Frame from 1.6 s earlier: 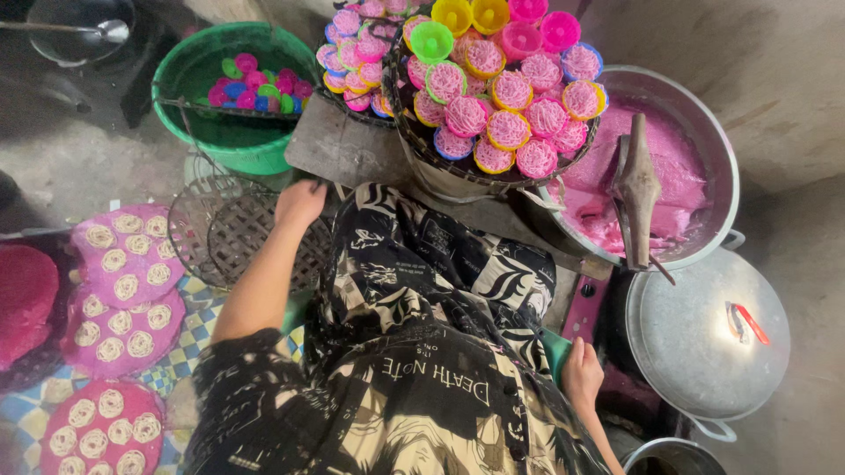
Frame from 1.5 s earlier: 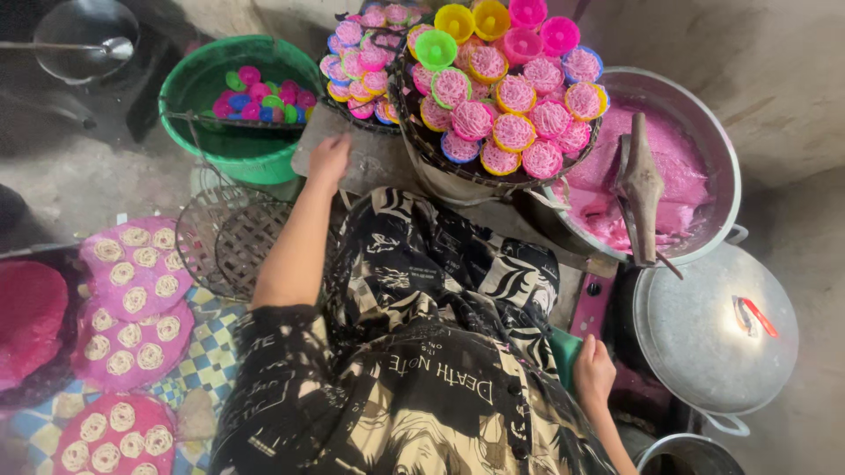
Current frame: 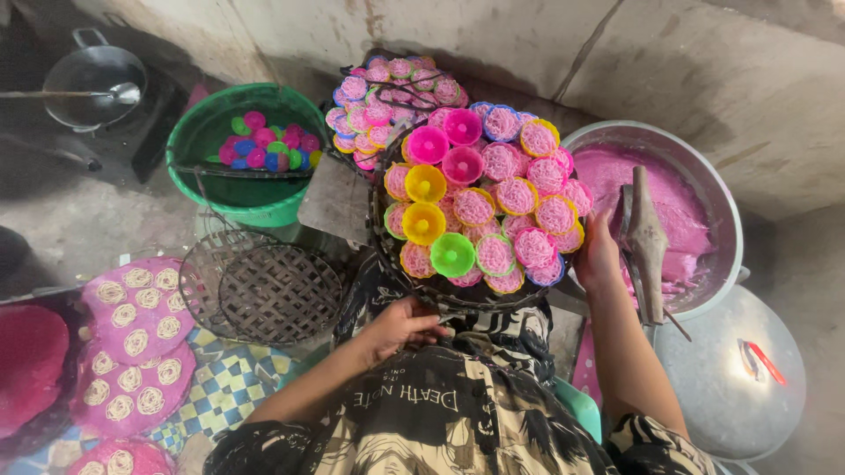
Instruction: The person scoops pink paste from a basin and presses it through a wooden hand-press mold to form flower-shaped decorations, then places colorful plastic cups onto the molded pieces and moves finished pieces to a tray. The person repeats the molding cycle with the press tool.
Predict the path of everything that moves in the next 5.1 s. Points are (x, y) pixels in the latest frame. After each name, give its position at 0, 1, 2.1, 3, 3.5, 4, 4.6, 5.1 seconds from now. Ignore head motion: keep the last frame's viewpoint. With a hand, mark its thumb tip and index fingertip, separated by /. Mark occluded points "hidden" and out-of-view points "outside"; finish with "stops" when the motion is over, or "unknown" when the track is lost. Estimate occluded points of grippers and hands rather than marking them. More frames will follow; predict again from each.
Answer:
round woven tray of filled plastic cups: (482, 205) (503, 218) (497, 218) (483, 223) stops
wooden press half with metal barrel: (629, 245) (629, 245) (629, 245) (629, 245) (629, 245) (638, 240) (562, 202) (549, 205)
wooden press half with white plunger: (647, 241) (647, 241) (647, 241) (647, 241) (647, 241) (658, 237) (612, 187) (575, 187)
left hand: (432, 318)/(437, 310) (391, 232)/(402, 229) (387, 226)/(397, 220) (386, 288)/(393, 279) (370, 296)/(380, 284) (301, 196)/(304, 179) (512, 8)/(586, 15) (450, 40)/(524, 20)
right hand: (609, 206)/(569, 197) (638, 216)/(596, 212) (635, 221)/(590, 211) (493, 233)/(507, 232) (611, 219)/(625, 222) (643, 278)/(653, 293) (690, 255)/(594, 247) (652, 217)/(609, 256)

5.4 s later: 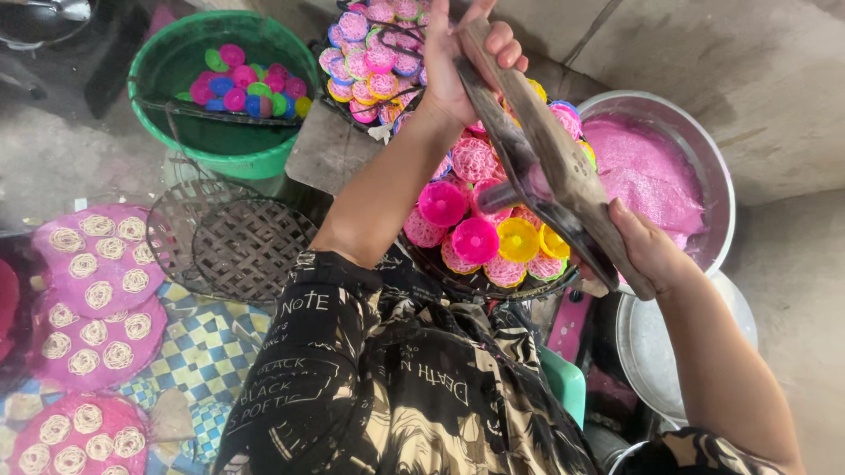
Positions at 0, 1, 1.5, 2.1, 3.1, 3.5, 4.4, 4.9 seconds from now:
wooden press half with metal barrel: (533, 182) (537, 185) (589, 178) (714, 203) (524, 97) (542, 117) (504, 129) (565, 135)
wooden press half with white plunger: (565, 165) (560, 179) (610, 167) outside (750, 210) (712, 213) (675, 235) (672, 235)
long flat wooden spatula: (664, 301) (664, 301) (664, 301) (664, 301) (585, 259) (617, 265) (592, 248) (579, 259)
left hand: outside (440, 4)/(512, 12) (511, 81)/(562, 60) (595, 149)/(601, 125) (546, 146)/(540, 119) (528, 165)/(527, 133) (522, 182)/(522, 156) (504, 158)/(518, 144)
right hand: (617, 202)/(578, 235) (609, 216)/(592, 248) (621, 222)/(571, 247) (658, 117)/(758, 50) (581, 266)/(593, 255) (611, 261)/(612, 267) (561, 240)/(558, 241) (531, 240)/(529, 240)

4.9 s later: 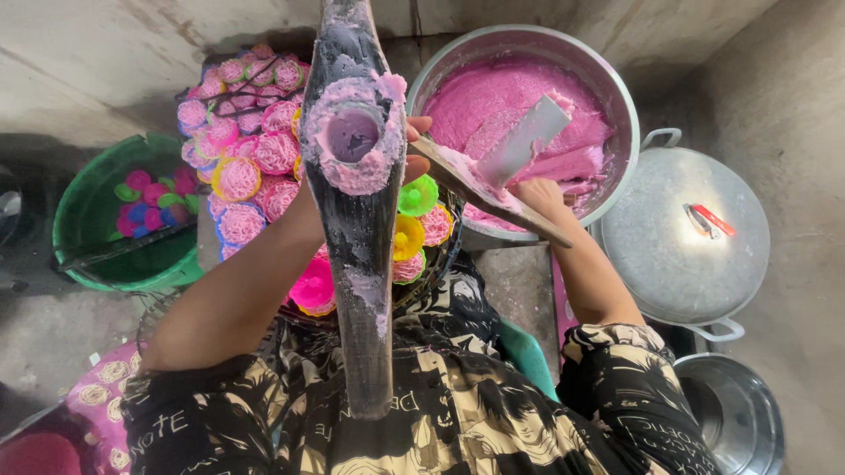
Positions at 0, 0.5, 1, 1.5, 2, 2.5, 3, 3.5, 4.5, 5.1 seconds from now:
wooden press half with metal barrel: (351, 139) (363, 149) (360, 152) (454, 159) (536, 169) (523, 141) (544, 155) (526, 134) (505, 118) (536, 152)
wooden press half with white plunger: (488, 187) (501, 202) (492, 204) (491, 233) (501, 215) (499, 213) (509, 217) (507, 202) (522, 201) (506, 204)
long flat wooden spatula: (561, 196) (557, 210) (525, 201) (660, 155) (694, 145) (717, 160) (718, 139) (730, 116) (684, 135) (684, 132)
left hand: (394, 154)/(404, 134) (398, 151)/(414, 145) (386, 153)/(407, 146) (469, 187)/(468, 147) (517, 173)/(518, 153) (511, 152)/(505, 133) (526, 158)/(517, 142) (514, 142)/(509, 126) (495, 126)/(499, 116) (520, 155)/(514, 142)
right hand: (513, 197)/(512, 197) (549, 211)/(552, 205) (516, 204)/(524, 200) (672, 169)/(656, 168) (703, 158)/(695, 125) (674, 159)/(692, 138) (651, 161)/(705, 153) (748, 119)/(779, 114) (686, 144)/(712, 126) (610, 154)/(636, 141)

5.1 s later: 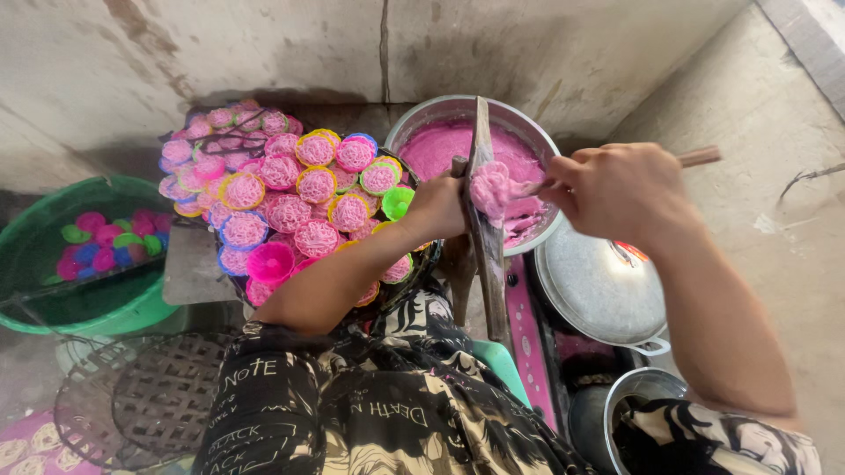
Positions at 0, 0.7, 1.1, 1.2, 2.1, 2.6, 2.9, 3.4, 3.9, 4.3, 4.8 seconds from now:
wooden press half with metal barrel: (486, 205) (463, 166) (469, 168) (459, 156) (380, 124) (348, 248) (374, 224) (388, 215) (385, 241) (430, 216) (405, 223)
wooden press half with white plunger: (462, 251) (470, 229) (473, 239) (477, 249) (480, 216) (543, 184) (484, 169) (431, 176) (488, 162) (486, 138) (440, 169)
long flat wooden spatula: (601, 175) (548, 194) (552, 196) (544, 213) hidden hidden hidden hidden hidden hidden hidden
left hand: (472, 207)/(466, 196) (461, 169)/(457, 156) (463, 172)/(459, 162) (455, 164)/(448, 155) (436, 154)/(438, 136) (365, 282)/(381, 225) (378, 247)/(373, 224) (389, 237)/(379, 217) (244, 177)/(285, 27) (332, 139)/(323, 35) (237, 127)/(273, 99)
right hand: (548, 197)/(566, 188) (552, 202)/(560, 189) (544, 206)/(558, 196) (546, 216)/(557, 204) (540, 198)/(499, 201) (575, 207)/(522, 148) (462, 237)/(503, 112) (430, 251)/(436, 158) (571, 216)/(464, 259) (585, 177)/(500, 235) (528, 195)/(477, 227)

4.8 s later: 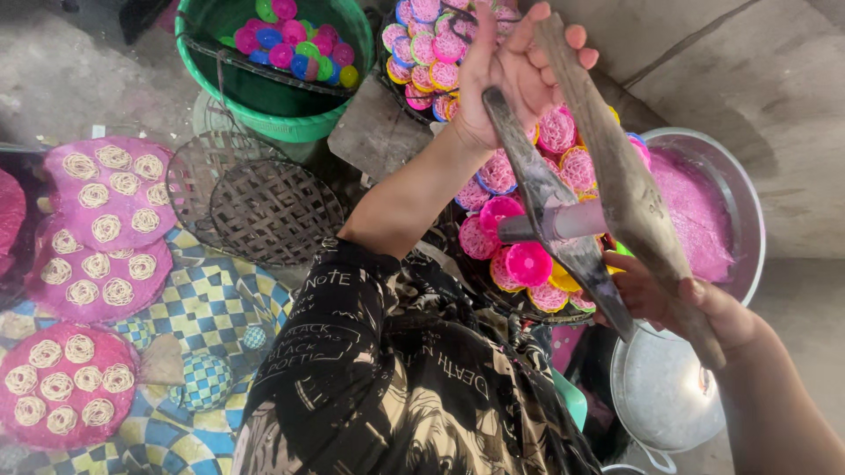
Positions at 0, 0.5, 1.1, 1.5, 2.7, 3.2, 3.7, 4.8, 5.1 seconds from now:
wooden press half with metal barrel: (554, 218) (553, 198) (555, 202) (521, 177) (555, 253) (543, 252) (607, 204) (553, 158) (460, 57)
wooden press half with white plunger: (631, 198) (611, 182) (607, 194) (572, 183) (595, 249) (581, 253) (646, 211) (713, 268) (617, 188)
left hand: (477, 13)/(542, 16) outside (473, 4)/(509, 25) outside (497, 48)/(560, 59) (482, 47)/(544, 72) (604, 202)/(600, 179) (579, 213)/(610, 176) (521, 108)/(523, 76)
right hand: (694, 285)/(598, 259) (664, 266)/(623, 251) (643, 288)/(611, 246) (612, 281)/(586, 234) (639, 317)/(619, 334) (616, 320)/(598, 323) (650, 281)/(613, 290) (807, 345)/outside (547, 280)/(557, 276)

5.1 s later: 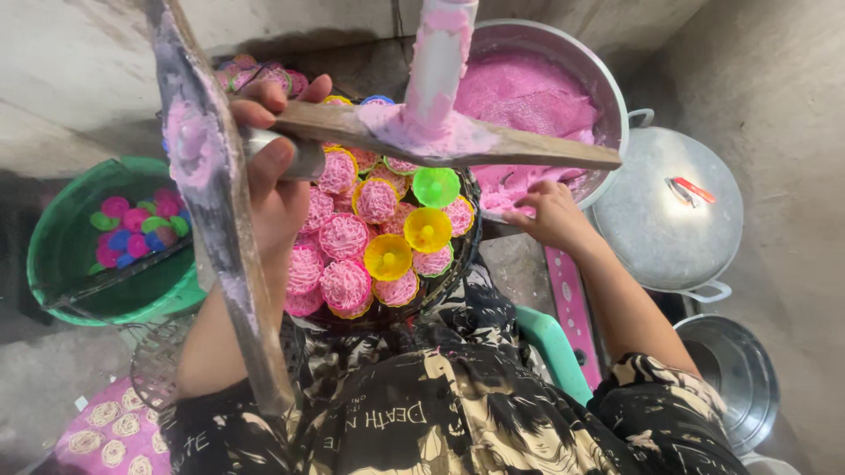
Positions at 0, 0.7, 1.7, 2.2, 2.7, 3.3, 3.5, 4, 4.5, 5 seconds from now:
wooden press half with metal barrel: (201, 158) (233, 179) (249, 185) (299, 160) (347, 155) (508, 136) (514, 139) (525, 140) (523, 124) (488, 111)
wooden press half with white plunger: (429, 132) (436, 179) (447, 186) (464, 176) (483, 193) (527, 206) (519, 201) (506, 199) (502, 190) (488, 197)
long flat wooden spatula: hidden (580, 178) (533, 202) (553, 201) (609, 166) (671, 92) (703, 62) (665, 107) (708, 81) (704, 77)
left hand: (292, 146)/(269, 123) (323, 196)/(303, 169) (338, 199)/(316, 163) (379, 177)/(357, 146) (412, 179)/(403, 145) (507, 140)/(509, 119) (508, 151)/(506, 126) (512, 144)/(512, 130) (509, 135)/(505, 111) (474, 118)/(476, 108)
right hand: (511, 216)/(518, 205) (569, 185)/(574, 192) (500, 212)/(497, 207) (521, 215)/(514, 209) (593, 174)/(590, 166) (677, 111)/(669, 83) (700, 86)/(700, 52) (587, 120)/(600, 123) (702, 97)/(732, 71) (675, 95)/(722, 68)

